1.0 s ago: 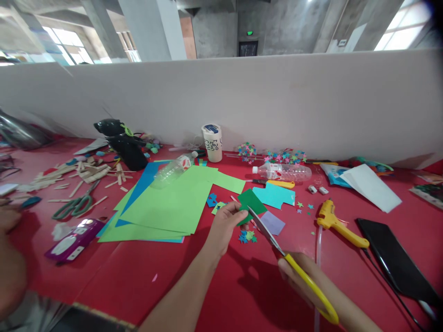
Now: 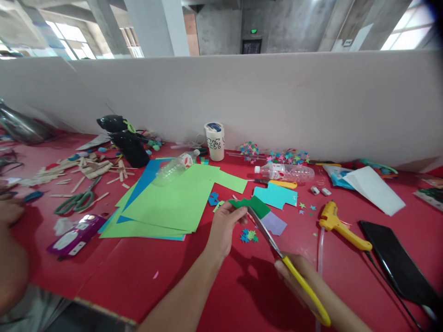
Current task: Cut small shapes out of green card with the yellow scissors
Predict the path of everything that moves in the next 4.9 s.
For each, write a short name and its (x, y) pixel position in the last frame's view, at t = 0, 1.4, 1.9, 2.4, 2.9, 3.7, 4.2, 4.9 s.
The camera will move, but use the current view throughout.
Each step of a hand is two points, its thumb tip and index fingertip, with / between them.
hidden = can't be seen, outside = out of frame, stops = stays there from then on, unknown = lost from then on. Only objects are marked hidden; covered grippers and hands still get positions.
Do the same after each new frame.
right hand: (270, 263)/(285, 277) (272, 264)/(288, 281) (273, 263)/(289, 280) (280, 262)/(285, 280) (275, 257)/(280, 280) (270, 259)/(282, 279) stops

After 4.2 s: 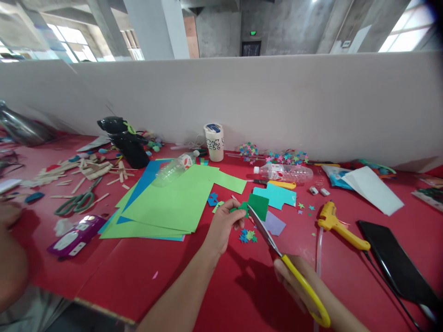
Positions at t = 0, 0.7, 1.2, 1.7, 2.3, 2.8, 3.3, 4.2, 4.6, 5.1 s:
yellow-handled scissors: (285, 260) (285, 257) (288, 258) (290, 257) (288, 249) (294, 255) (294, 256) (289, 257) stops
dark green card piece: (256, 207) (249, 211) (249, 215) (248, 215) (242, 215) (246, 215) (246, 215) (244, 208) stops
right hand: (271, 257)/(281, 280) (271, 259)/(281, 276) (273, 262)/(288, 278) (279, 262)/(289, 278) (282, 252)/(287, 272) (288, 261)/(294, 280) (283, 260)/(296, 279) (275, 258)/(285, 279) (280, 259)/(290, 281) (279, 261)/(286, 279)

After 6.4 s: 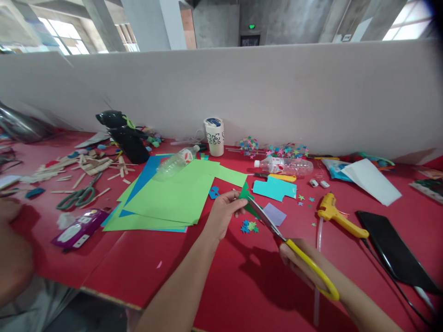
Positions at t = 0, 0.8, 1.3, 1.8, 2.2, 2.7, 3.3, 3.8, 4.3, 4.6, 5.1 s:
dark green card piece: (246, 196) (245, 196) (246, 197) (247, 197) (253, 203) (255, 203) (257, 201) (257, 201) (250, 199) (246, 193) (246, 192)
left hand: (247, 200)/(246, 203) (246, 202)/(244, 206) (246, 200)/(244, 202) (247, 200)/(243, 203) (247, 201)/(245, 205) (249, 201)/(247, 206) (249, 200)/(249, 205) (250, 201)/(249, 206) (246, 199)/(244, 202) (241, 195)/(241, 195) (244, 195)/(245, 196)
right hand: (278, 243)/(289, 264) (275, 248)/(291, 264) (275, 249)/(291, 263) (281, 245)/(288, 263) (283, 245)/(288, 264) (281, 244)/(287, 265) (274, 243)/(284, 266) (274, 242)/(283, 265) (273, 243)/(286, 265) (272, 243)/(285, 265) (268, 247)/(283, 263)

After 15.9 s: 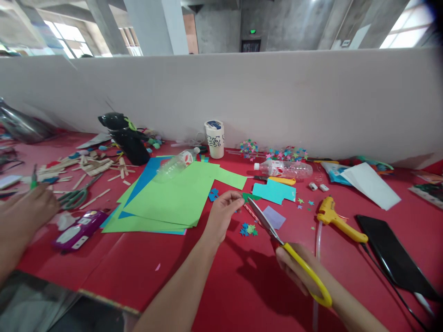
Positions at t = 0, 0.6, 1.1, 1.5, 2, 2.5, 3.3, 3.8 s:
dark green card piece: (249, 197) (248, 201) (246, 203) (247, 207) (254, 209) (248, 200) stops
left hand: (243, 201)/(243, 202) (241, 202)/(240, 207) (242, 205)/(241, 208) (243, 208)/(242, 211) (251, 205)/(250, 205) (246, 204)/(246, 204) stops
right hand: (274, 247)/(286, 269) (278, 251)/(287, 268) (280, 250)/(287, 271) (280, 249)/(288, 271) (273, 247)/(282, 266) (267, 254)/(284, 266) (276, 251)/(284, 271) (274, 253)/(286, 270)

